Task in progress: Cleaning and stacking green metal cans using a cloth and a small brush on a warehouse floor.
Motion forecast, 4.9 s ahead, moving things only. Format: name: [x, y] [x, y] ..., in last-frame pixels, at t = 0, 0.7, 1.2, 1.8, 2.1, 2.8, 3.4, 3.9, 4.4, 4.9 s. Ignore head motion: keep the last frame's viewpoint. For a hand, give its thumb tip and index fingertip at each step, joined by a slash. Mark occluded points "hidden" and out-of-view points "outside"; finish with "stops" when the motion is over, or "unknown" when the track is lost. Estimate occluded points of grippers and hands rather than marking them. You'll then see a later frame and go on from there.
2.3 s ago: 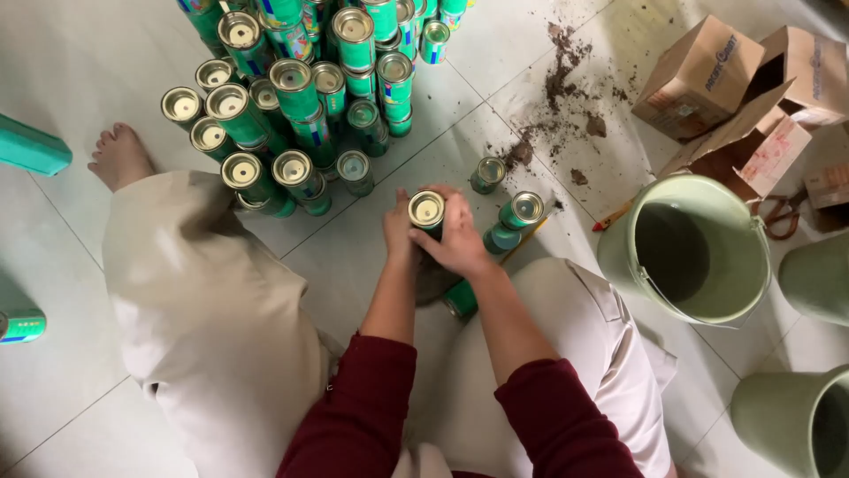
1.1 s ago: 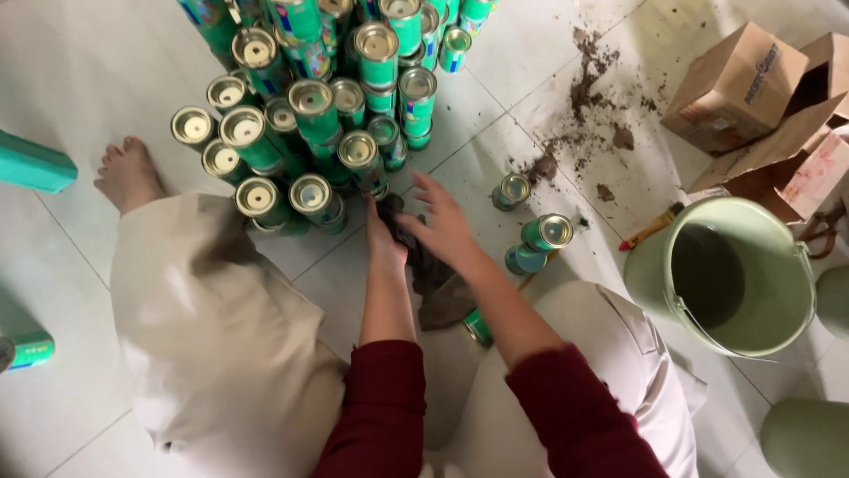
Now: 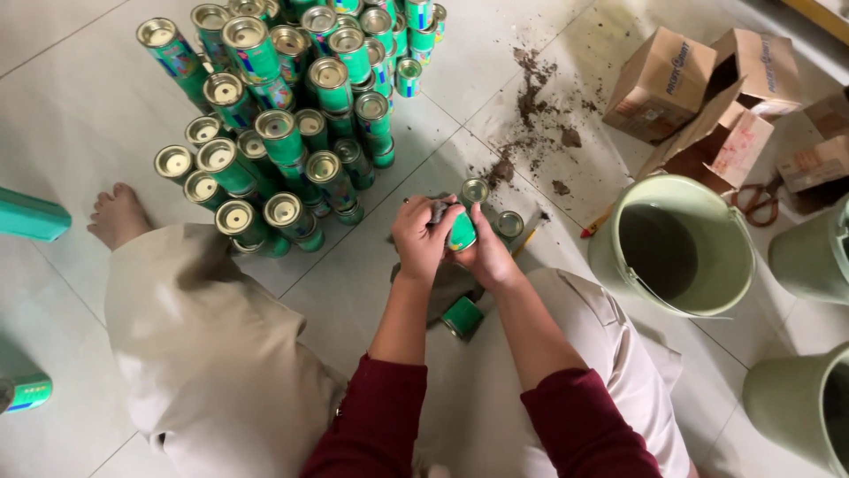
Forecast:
green metal can: [459, 230] [438, 228] [438, 229] [442, 228] [440, 229] [449, 218] [474, 236] [440, 235] [450, 224] [439, 219]
dark gray cloth: [435, 216] [415, 224] [412, 212] [416, 219] [415, 213] [421, 217] [470, 194] [436, 206] [430, 200] [431, 257]
left hand: [462, 205]/[452, 207] [391, 195]/[407, 217] [404, 192]/[409, 222] [406, 188]/[415, 220] [396, 187]/[414, 213] [391, 168]/[410, 196] [441, 186]/[484, 170] [437, 180]/[446, 206] [420, 184]/[434, 183] [421, 196]/[441, 212]
right hand: [468, 196]/[441, 218] [441, 244]/[460, 194] [437, 232]/[444, 210] [445, 228]/[447, 206] [435, 269]/[452, 210] [442, 233]/[467, 192] [450, 243]/[495, 205] [434, 239]/[452, 208] [429, 239]/[455, 201] [430, 242]/[453, 195]

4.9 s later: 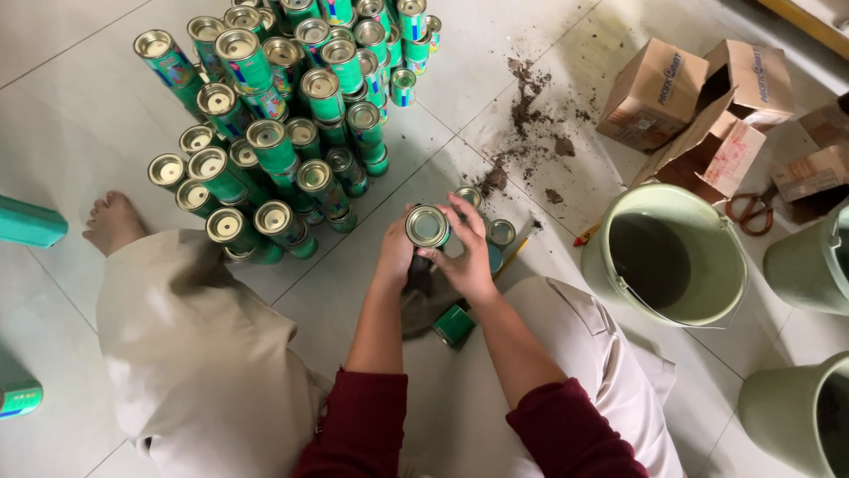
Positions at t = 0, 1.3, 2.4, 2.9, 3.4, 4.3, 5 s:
green metal can: [427, 227] [372, 203] [306, 163] stops
green metal can: [500, 234] [500, 234] [498, 215] [500, 199] [496, 207] [431, 234] [458, 221]
dark gray cloth: [419, 266] [382, 238] [390, 227] [406, 228] [403, 234] [409, 214] [393, 208]
left hand: [410, 204]/[430, 220] [350, 224]/[366, 228] [355, 205]/[375, 197] [373, 204]/[388, 194] [369, 213]/[382, 201] [412, 204]/[427, 217] [407, 216]/[373, 185]
right hand: [418, 250]/[440, 204] [352, 230]/[385, 162] [489, 206]/[503, 188] [489, 209]/[526, 173] [527, 186]/[491, 201] [407, 256]/[432, 212] [431, 235]/[467, 197]

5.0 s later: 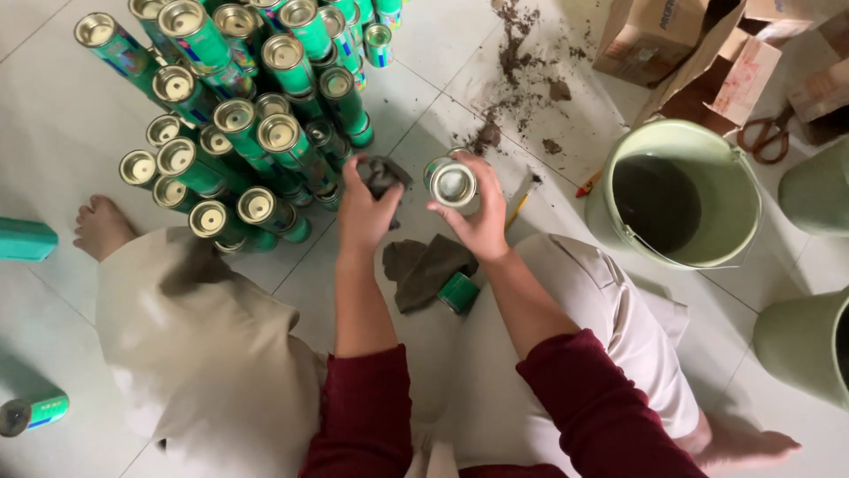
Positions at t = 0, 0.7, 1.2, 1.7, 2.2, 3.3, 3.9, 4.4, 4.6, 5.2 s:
green metal can: [452, 183] [433, 190] [417, 187] [426, 200] [424, 195] [404, 179] stops
dark gray cloth: [382, 178] [403, 168] [387, 166] [402, 166] [394, 170] [373, 167] [375, 168] [370, 172] [375, 171] [368, 169]
small yellow-handled brush: [521, 202] [517, 206] [501, 129] [464, 189] [462, 194] [443, 185] [439, 198] [442, 205] [441, 197] [539, 205]
left hand: [397, 185]/[358, 156] [446, 210]/[425, 170] [432, 204]/[410, 166] [429, 205]/[429, 174] [409, 199]/[421, 171] [421, 189]/[395, 160] [409, 196]/[401, 165] [408, 197]/[396, 165] [419, 195]/[400, 165] [416, 191]/[394, 163]
right hand: [424, 202]/[457, 157] [517, 221]/[527, 217] [522, 163]/[506, 167] [478, 188]/[479, 185] [495, 197]/[490, 210] [460, 207]/[454, 202] [469, 217]/[448, 210] [470, 220]/[450, 216] [461, 214]/[449, 206] [508, 190]/[514, 170]

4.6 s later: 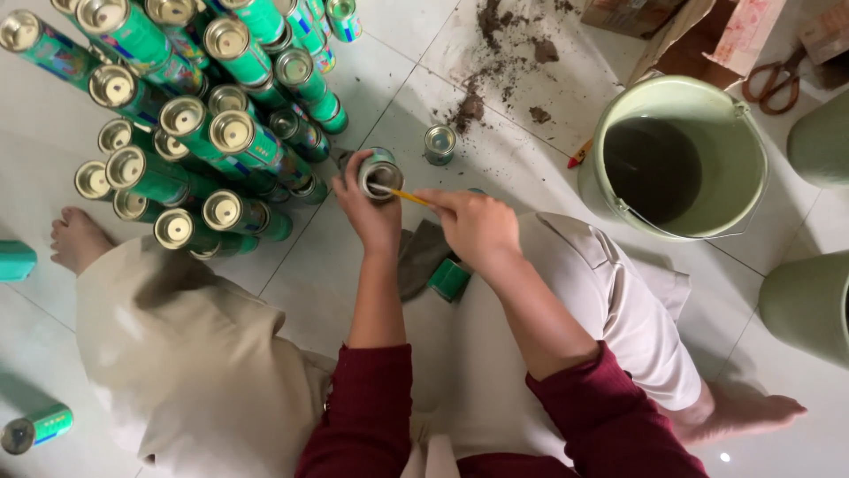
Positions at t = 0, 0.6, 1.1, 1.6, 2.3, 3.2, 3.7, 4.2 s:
green metal can: [379, 177] [376, 176] [410, 183] [404, 173] [398, 185] [398, 180] [390, 180] [384, 182]
dark gray cloth: [345, 162] [335, 162] [416, 188] [414, 179] [412, 187] [410, 187] [411, 174] [439, 163]
small yellow-handled brush: [405, 195] [513, 195] stops
left hand: [395, 184]/[370, 154] [391, 181]/[361, 154] [443, 195]/[407, 156] [419, 194]/[392, 150] [406, 185]/[388, 163] [412, 177]/[390, 156] [409, 179]/[382, 156] [416, 176]/[375, 160]
right hand: [437, 206]/[424, 196] [493, 170]/[499, 147] [439, 179]/[430, 174] [409, 195]/[419, 196] [403, 218]/[403, 205] [408, 214]/[397, 199] [408, 199]/[427, 208] [498, 158]/[474, 153]

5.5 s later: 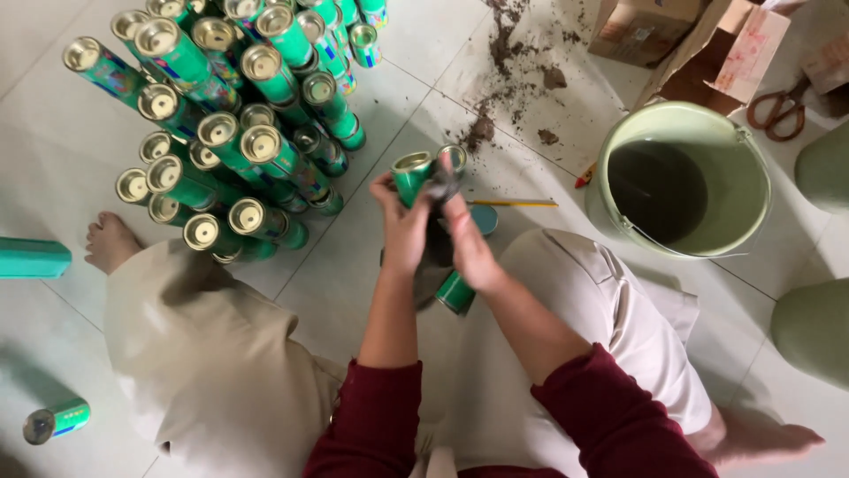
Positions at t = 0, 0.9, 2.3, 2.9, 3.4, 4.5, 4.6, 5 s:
green metal can: [414, 178] [462, 191] [437, 183] [429, 189] [412, 206] [409, 204] [411, 205] [310, 189]
dark gray cloth: [439, 212] [450, 232] [447, 232] [453, 230] [430, 207] [427, 204] [434, 204] [435, 219]
left hand: [432, 191]/[398, 178] [424, 179]/[404, 176] [470, 206]/[427, 159] [459, 220]/[423, 162] [424, 224]/[416, 188] [409, 216]/[409, 185] [408, 219]/[407, 186] [336, 192]/[276, 181]
right hand: [464, 203]/[431, 166] [487, 175]/[448, 180] [463, 189]/[459, 197] [459, 177]/[440, 180] [421, 220]/[437, 236] [431, 210]/[421, 205] [432, 208]/[428, 201] [442, 203]/[452, 192]

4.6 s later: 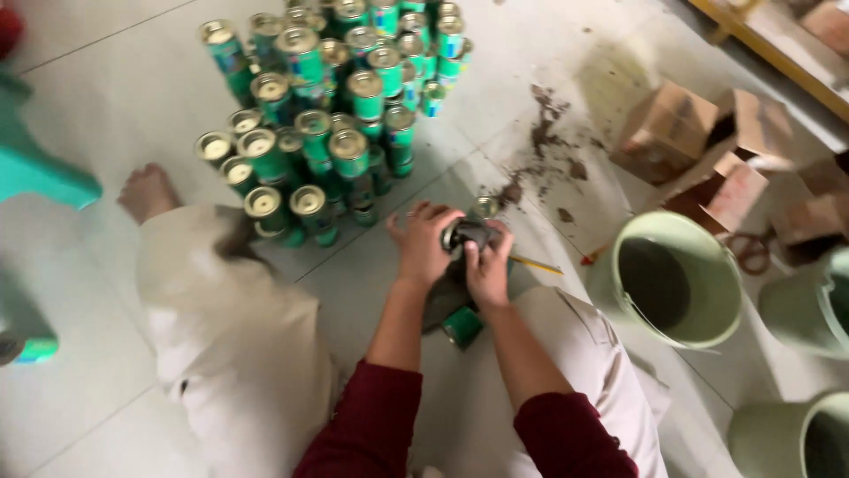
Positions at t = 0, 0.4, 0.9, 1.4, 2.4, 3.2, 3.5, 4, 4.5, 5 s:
green metal can: [454, 235] [382, 194] [306, 188] [344, 186] [484, 191] stops
green metal can: [310, 204] [310, 204] hidden hidden [416, 244] [317, 225] [322, 212] [320, 233] stops
green metal can: [320, 223] [320, 223] [320, 223] [320, 223] [320, 223] [320, 223] [349, 252] [357, 252] stops
dark gray cloth: [474, 239] [466, 254] [460, 262] [505, 246] [469, 265] [460, 271] stops
left hand: [453, 244]/[463, 215] [408, 201]/[364, 177] [332, 189]/[270, 181] [363, 189]/[314, 177] [421, 270]/[423, 233] [340, 225]/[299, 227] [390, 254]/[340, 250] [313, 233]/[301, 242] [326, 253]/[312, 245] [363, 282]/[349, 264]
right hand: [472, 242]/[468, 235] [479, 241]/[486, 236] [462, 244]/[467, 250] [548, 239]/[544, 247] [460, 228]/[463, 242] [438, 262]/[446, 263] [438, 264]/[447, 264] [439, 264]/[448, 260] [438, 264]/[448, 263] [402, 281]/[408, 249]

